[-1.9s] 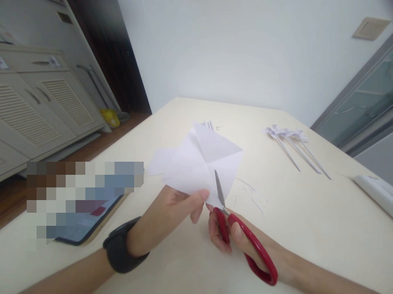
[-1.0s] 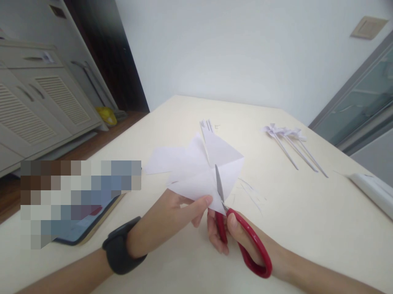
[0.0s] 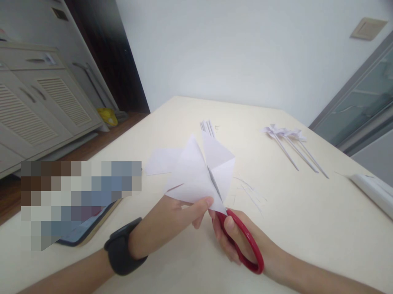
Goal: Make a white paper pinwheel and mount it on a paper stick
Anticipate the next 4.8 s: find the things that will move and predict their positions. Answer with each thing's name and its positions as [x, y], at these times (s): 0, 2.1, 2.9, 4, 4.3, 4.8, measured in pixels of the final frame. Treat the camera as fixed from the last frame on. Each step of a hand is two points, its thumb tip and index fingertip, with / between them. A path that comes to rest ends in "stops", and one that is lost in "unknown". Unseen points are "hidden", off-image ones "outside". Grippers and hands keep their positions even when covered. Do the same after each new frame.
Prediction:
white paper square with diagonal creases and slits: [204, 171] [205, 196] [215, 173] [183, 147] [192, 155] [193, 156]
red-handled scissors: [225, 212] [251, 173] [256, 185] [224, 216] stops
right hand: [225, 216]/[221, 244] [242, 186]/[239, 195] [234, 196]/[238, 205] [222, 247]/[209, 233] [223, 237]/[208, 231] [228, 226]/[207, 232]

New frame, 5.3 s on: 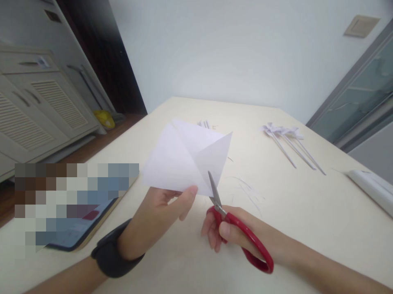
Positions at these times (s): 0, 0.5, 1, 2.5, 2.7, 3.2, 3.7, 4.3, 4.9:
white paper square with diagonal creases and slits: [190, 158] [192, 157] [192, 157] [191, 156] [192, 156] [190, 156] [188, 156] [178, 152] [158, 143]
red-handled scissors: [222, 215] [224, 217] [223, 216] [222, 215] [222, 214] [222, 214] [222, 213] [221, 215] [231, 199]
left hand: [193, 188]/[182, 212] [193, 189]/[182, 214] [193, 188]/[181, 215] [194, 188]/[183, 213] [194, 188]/[182, 213] [195, 187]/[182, 211] [194, 187]/[181, 211] [185, 177]/[172, 200] [172, 169]/[151, 192]
right hand: [219, 227]/[208, 241] [219, 241]/[215, 249] [221, 240]/[210, 243] [212, 225]/[217, 246] [213, 223]/[218, 246] [211, 227]/[220, 247] [213, 221]/[220, 243] [214, 232]/[219, 246] [237, 201]/[214, 230]

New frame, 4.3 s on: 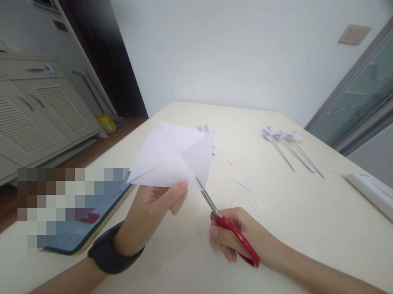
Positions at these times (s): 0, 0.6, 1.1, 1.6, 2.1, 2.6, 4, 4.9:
white paper square with diagonal creases and slits: [177, 156] [159, 148] [164, 150] [183, 161] [198, 175] [196, 177] [193, 177] [179, 158]
red-handled scissors: [219, 218] [229, 202] [230, 210] [222, 219] [223, 217] [223, 216] [223, 216] [222, 212]
left hand: [185, 181]/[172, 203] [172, 172]/[151, 196] [177, 175]/[164, 199] [186, 187]/[175, 210] [205, 207]/[198, 222] [201, 207]/[189, 229] [196, 210]/[184, 227] [175, 174]/[159, 196]
right hand: [213, 235]/[217, 249] [235, 204]/[212, 233] [238, 222]/[212, 239] [226, 230]/[210, 250] [225, 223]/[204, 247] [221, 222]/[209, 247] [217, 221]/[217, 246] [214, 220]/[217, 240]

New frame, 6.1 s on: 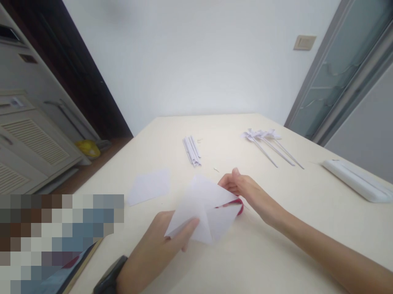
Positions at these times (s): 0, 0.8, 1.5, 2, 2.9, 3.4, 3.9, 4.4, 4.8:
white paper square with diagonal creases and slits: [204, 210] [212, 231] [207, 257] [211, 256] [208, 260] [206, 260] [209, 261] [216, 262] [215, 249]
left hand: [198, 220]/[183, 247] [206, 224]/[209, 213] [201, 224]/[204, 224] [199, 223]/[204, 232] [198, 222]/[201, 225] [197, 223]/[202, 225] [201, 226]/[202, 228] [204, 222]/[200, 221] [200, 220]/[197, 218]
right hand: [230, 173]/[220, 198] [215, 208]/[213, 206] [213, 217]/[208, 217] [214, 220]/[208, 223] [211, 225]/[203, 221] [211, 225]/[205, 222] [210, 226]/[203, 226] [214, 222]/[204, 223] [217, 220]/[201, 221]

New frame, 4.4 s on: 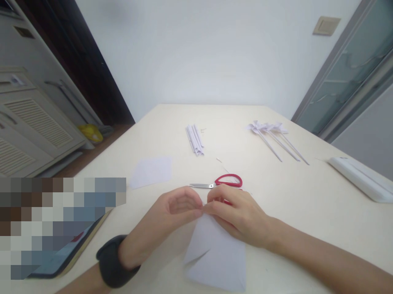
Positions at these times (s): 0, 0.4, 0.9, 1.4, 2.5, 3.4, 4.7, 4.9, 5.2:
white paper square with diagonal creases and slits: [217, 247] [216, 234] [214, 240] [211, 240] [209, 246] [214, 244] [206, 227] [206, 238] [208, 222]
left hand: [206, 208]/[203, 208] [202, 207]/[199, 204] [201, 209]/[203, 211] [201, 210]/[202, 207] [205, 213]/[202, 198] [205, 226]/[199, 207] [189, 187]/[201, 192] [207, 212]/[208, 216] [201, 207]/[203, 200]
right hand: [216, 209]/[206, 210] [219, 208]/[203, 208] [213, 213]/[206, 210] [213, 212]/[208, 211] [212, 222]/[206, 220] [209, 230]/[208, 217] [211, 206]/[217, 205] [210, 211]/[214, 208] [216, 194]/[217, 194]

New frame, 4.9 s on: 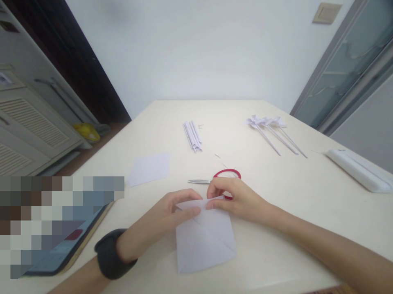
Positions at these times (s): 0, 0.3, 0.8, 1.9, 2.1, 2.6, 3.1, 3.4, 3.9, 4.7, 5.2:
white paper square with diagonal creases and slits: [204, 232] [207, 216] [216, 237] [217, 234] [216, 235] [214, 234] [213, 235] [214, 230] [213, 232] [200, 202] [217, 223]
left hand: [205, 207]/[206, 211] [199, 203]/[201, 196] [205, 210]/[206, 212] [202, 204]/[201, 213] [205, 206]/[204, 217] [203, 208]/[203, 213] [202, 208]/[202, 212] [204, 209]/[207, 209] [200, 206]/[199, 215] [179, 182]/[184, 189] [203, 206]/[203, 205]
right hand: [208, 206]/[212, 203] [214, 189]/[215, 189] [209, 204]/[211, 205] [209, 201]/[205, 202] [208, 205]/[208, 206] [211, 207]/[211, 207] [210, 207]/[209, 206] [209, 209]/[206, 208] [211, 208]/[209, 198] [220, 180]/[221, 183] [209, 200]/[211, 200]

